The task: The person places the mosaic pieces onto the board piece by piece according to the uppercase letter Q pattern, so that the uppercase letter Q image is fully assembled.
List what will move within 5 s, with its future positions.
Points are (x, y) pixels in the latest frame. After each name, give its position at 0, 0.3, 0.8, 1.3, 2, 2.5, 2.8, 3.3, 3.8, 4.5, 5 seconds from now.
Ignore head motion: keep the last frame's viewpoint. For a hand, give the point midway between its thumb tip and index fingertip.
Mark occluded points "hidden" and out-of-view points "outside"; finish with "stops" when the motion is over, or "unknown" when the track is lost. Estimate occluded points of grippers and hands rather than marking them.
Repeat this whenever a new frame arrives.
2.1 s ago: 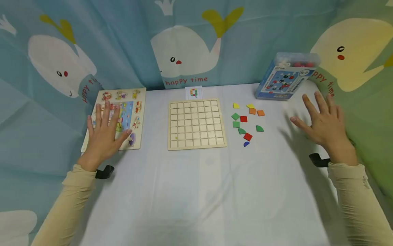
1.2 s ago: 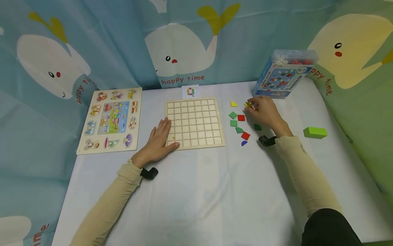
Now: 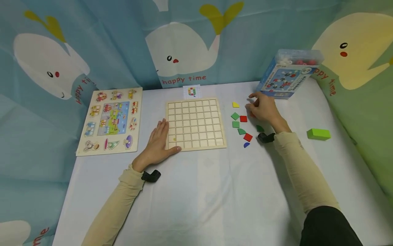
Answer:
yellow mosaic tile: (248, 104) (247, 103) (242, 100) (229, 101) (205, 104) (194, 105) (190, 106) (186, 109) stops
right hand: (256, 103) (252, 103) (248, 101) (236, 101) (213, 104) (202, 106) (197, 106) (193, 110) (194, 109) (194, 110) (205, 107)

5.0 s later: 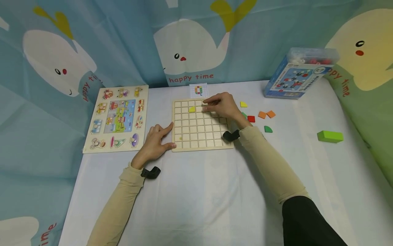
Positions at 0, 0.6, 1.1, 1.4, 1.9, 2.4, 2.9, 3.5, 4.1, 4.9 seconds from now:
red square mosaic tile: (251, 119) (251, 119) (251, 119) (251, 119) (251, 119) (251, 119) (251, 119) (249, 111) (232, 106) (212, 107)
right hand: (212, 106) (249, 109) (263, 118) (263, 119) (262, 120) (263, 120) (262, 118) (257, 112) (240, 106) (220, 106)

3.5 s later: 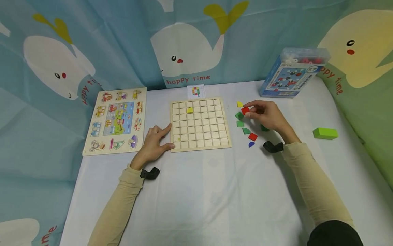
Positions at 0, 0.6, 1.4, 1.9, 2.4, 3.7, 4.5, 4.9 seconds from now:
red square mosaic tile: (246, 110) (229, 106) (209, 107) (202, 108) (198, 108) stops
right hand: (253, 111) (237, 106) (217, 107) (210, 108) (205, 109) (206, 110) (230, 104) (243, 106)

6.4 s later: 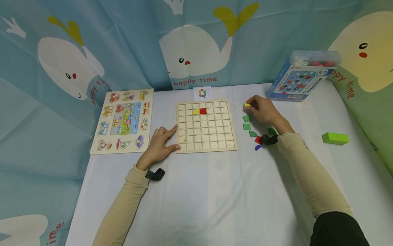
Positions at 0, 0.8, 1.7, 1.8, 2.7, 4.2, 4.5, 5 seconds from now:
yellow mosaic tile: (247, 105) (241, 102) (219, 101) (217, 102) (211, 108) stops
right hand: (255, 106) (248, 102) (226, 101) (225, 102) (218, 108) (218, 111) (221, 107) (238, 107)

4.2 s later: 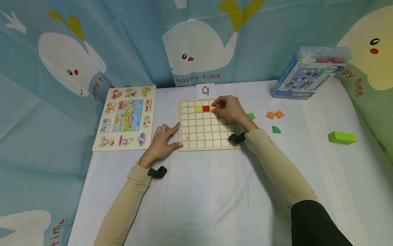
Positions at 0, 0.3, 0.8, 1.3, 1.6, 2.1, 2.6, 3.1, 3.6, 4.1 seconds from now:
green square mosaic tile: (251, 116) (251, 116) (251, 116) (251, 116) (251, 116) (251, 117) (251, 115) (245, 109) (232, 108) (221, 108)
right hand: (221, 109) (225, 105) (242, 105) (255, 111) (260, 114) (262, 116) (261, 116) (256, 109) (243, 107) (232, 108)

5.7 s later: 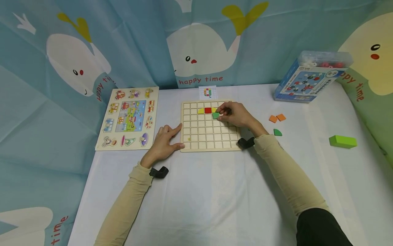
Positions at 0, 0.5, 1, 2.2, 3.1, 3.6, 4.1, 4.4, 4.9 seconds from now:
green square mosaic tile: (252, 127) (252, 127) (252, 127) (252, 127) (253, 126) (253, 123) (253, 121) (253, 119) (245, 116)
right hand: (226, 116) (225, 117) (225, 117) (256, 117) (259, 127) (258, 124) (259, 123) (258, 121) (253, 117)

